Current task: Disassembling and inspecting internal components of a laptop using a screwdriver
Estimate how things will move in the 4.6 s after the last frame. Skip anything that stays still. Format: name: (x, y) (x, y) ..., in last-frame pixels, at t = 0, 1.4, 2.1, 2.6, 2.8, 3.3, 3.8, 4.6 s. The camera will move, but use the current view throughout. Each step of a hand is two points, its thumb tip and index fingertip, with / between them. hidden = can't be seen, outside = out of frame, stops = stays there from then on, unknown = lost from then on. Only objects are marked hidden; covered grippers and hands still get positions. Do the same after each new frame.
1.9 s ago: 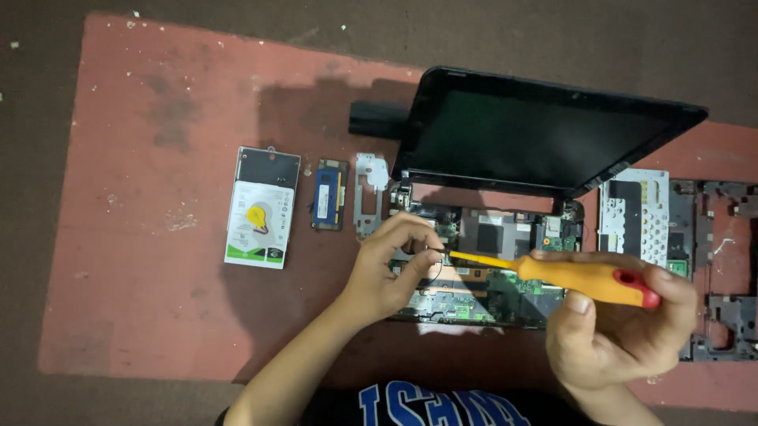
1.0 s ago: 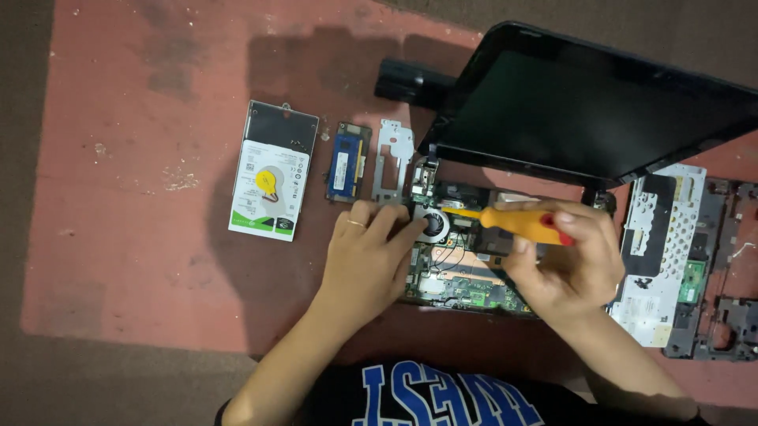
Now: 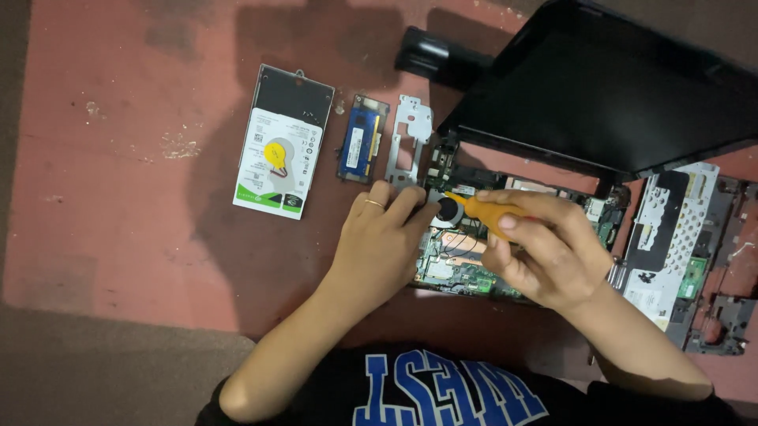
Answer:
yellow screwdriver with red cap: (486, 211) (481, 194) (494, 214) (495, 194) (498, 210) (499, 215) (489, 201) (484, 218)
left hand: (414, 227)/(434, 211) (404, 234)/(430, 209) (481, 218)/(490, 213) (482, 209)/(494, 191) (486, 210)/(506, 198) (491, 222)/(503, 203) (497, 223)/(503, 202) (475, 213)/(503, 200)
right hand: (498, 224)/(500, 218) (477, 209)/(503, 171) (520, 228)/(469, 175) (445, 223)/(521, 164) (531, 234)/(485, 183) (499, 269)/(479, 171) (453, 227)/(546, 204) (503, 238)/(477, 201)

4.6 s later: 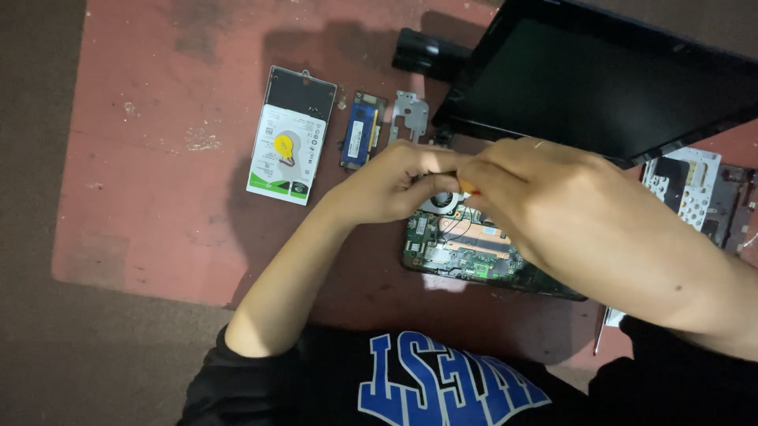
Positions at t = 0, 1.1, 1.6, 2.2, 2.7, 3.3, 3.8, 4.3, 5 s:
yellow screwdriver with red cap: (467, 185) (480, 171) (477, 174) (467, 184) (480, 178) (517, 181) (585, 248) (591, 259) (577, 248)
left hand: (463, 186)/(489, 174) (461, 183)/(469, 167) (410, 180)/(405, 122) (337, 174)/(333, 177) (348, 168)/(342, 179) (346, 202)/(355, 204) (410, 237)/(413, 236) (419, 233)/(418, 230) (416, 218)/(419, 216)
right hand: (485, 203)/(459, 170) (442, 150)/(522, 192) (454, 175)/(495, 168) (474, 200)/(472, 187) (436, 191)/(502, 174) (497, 181)/(537, 147) (607, 241)/(694, 237) (600, 249)/(744, 231) (578, 241)/(686, 239)

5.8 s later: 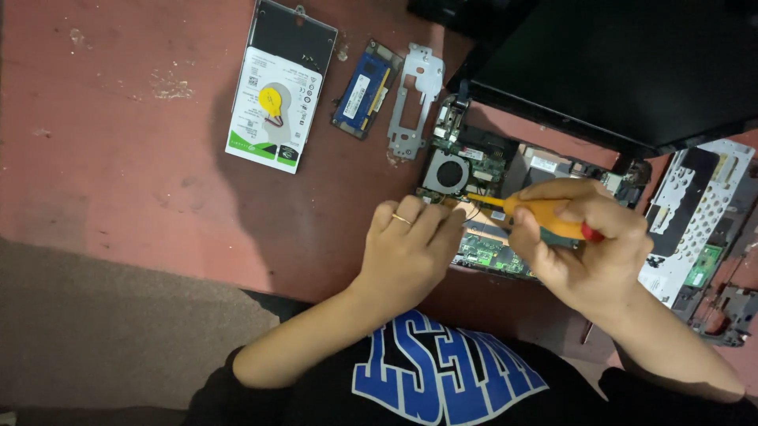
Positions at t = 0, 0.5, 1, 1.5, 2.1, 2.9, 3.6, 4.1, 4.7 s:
yellow screwdriver with red cap: (535, 212) (506, 215) (510, 210) (507, 219) (508, 208) (510, 210) (503, 217) stops
left hand: (463, 218)/(462, 211) (461, 224)/(455, 203) (496, 258)/(516, 160) (502, 246)/(541, 142) (499, 244)/(532, 133) (511, 227)/(507, 216) (492, 223)/(524, 208) (488, 219)/(514, 214) (483, 222)/(535, 190)
right hand: (521, 210)/(570, 213) (495, 243)/(517, 231) (487, 218)/(570, 209) (515, 253)/(554, 203) (530, 225)/(556, 199) (487, 223)/(593, 249) (535, 251)/(518, 201) (526, 255)/(504, 215) (528, 249)/(519, 207)

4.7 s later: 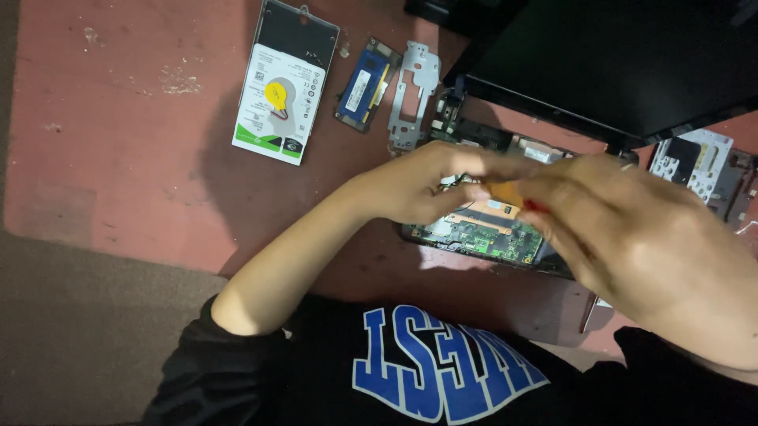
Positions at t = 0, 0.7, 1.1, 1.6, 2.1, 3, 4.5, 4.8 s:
yellow screwdriver with red cap: (505, 192) (496, 200) (525, 219) (651, 218) (651, 211) (646, 211) (609, 285) (630, 269)
left hand: (488, 195)/(534, 170) (496, 211)/(508, 202) (476, 200)/(493, 177) (439, 196)/(458, 194) (433, 189)/(451, 193) (416, 204)/(410, 185) (295, 153)/(287, 129) (281, 129)/(272, 75)
right hand: (530, 224)/(520, 184) (511, 219)/(519, 217) (516, 216)/(516, 206) (646, 219)/(672, 217) (631, 214)/(652, 208) (630, 218)/(646, 209) (602, 246)/(610, 266) (621, 227)/(644, 245)

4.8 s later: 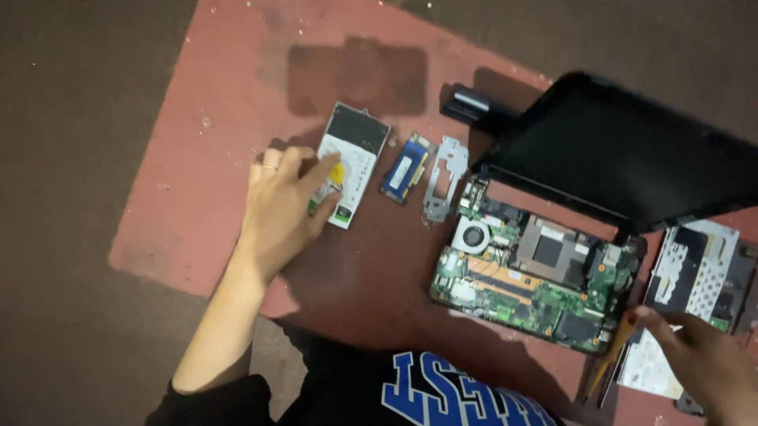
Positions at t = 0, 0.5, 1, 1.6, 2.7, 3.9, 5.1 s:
yellow coin-cell battery with wires: (336, 173) (457, 254) (535, 275) (610, 295) (594, 279) (594, 278) hidden
hard drive with white and green label: (347, 168) (347, 168) (347, 168) (347, 168) (347, 168) (347, 168) (339, 186)
left hand: (336, 196)/(335, 156) (447, 261)/(468, 250) (643, 345)/(647, 325) (617, 300)/(630, 282) (594, 289)/(609, 283) (581, 298)/(597, 280) (348, 216)/(329, 182)
right hand: (632, 302)/(658, 322) (577, 338)/(584, 313) (606, 345)/(601, 337) (636, 307)/(627, 304) (607, 291)/(609, 289) (607, 317)/(609, 285) (562, 267)/(585, 239)

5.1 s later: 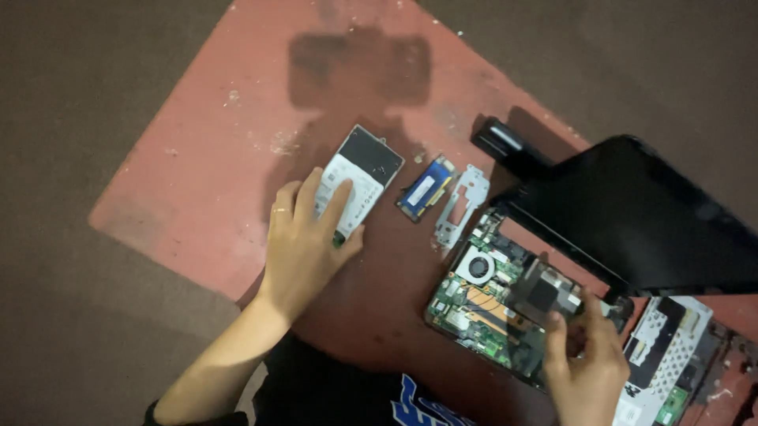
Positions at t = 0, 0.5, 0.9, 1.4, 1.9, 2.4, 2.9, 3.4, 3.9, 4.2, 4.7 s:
hard drive with white and green label: (352, 189) (343, 262) (339, 272) (344, 276) (333, 272) (489, 352) (553, 381) (552, 333) (542, 331) stops
left hand: (356, 222)/(347, 185) (342, 311)/(335, 258) (338, 321)/(330, 267) (341, 322)/(340, 269) (327, 323)/(326, 271) (468, 392)/(503, 356) outside/(672, 405) (339, 245)/(335, 238) (371, 254)/(367, 250) (370, 251)/(372, 249) (585, 340)/(579, 342)
right hand: (557, 315)/(584, 292) (549, 311)/(565, 285) (547, 315)/(562, 292) (555, 324)/(565, 303) (566, 327)/(574, 309) (559, 384)/(575, 314) (636, 392)/(584, 345) (579, 339)/(611, 323) (614, 415)/(621, 388) (591, 401)/(629, 373) (593, 404)/(621, 373)

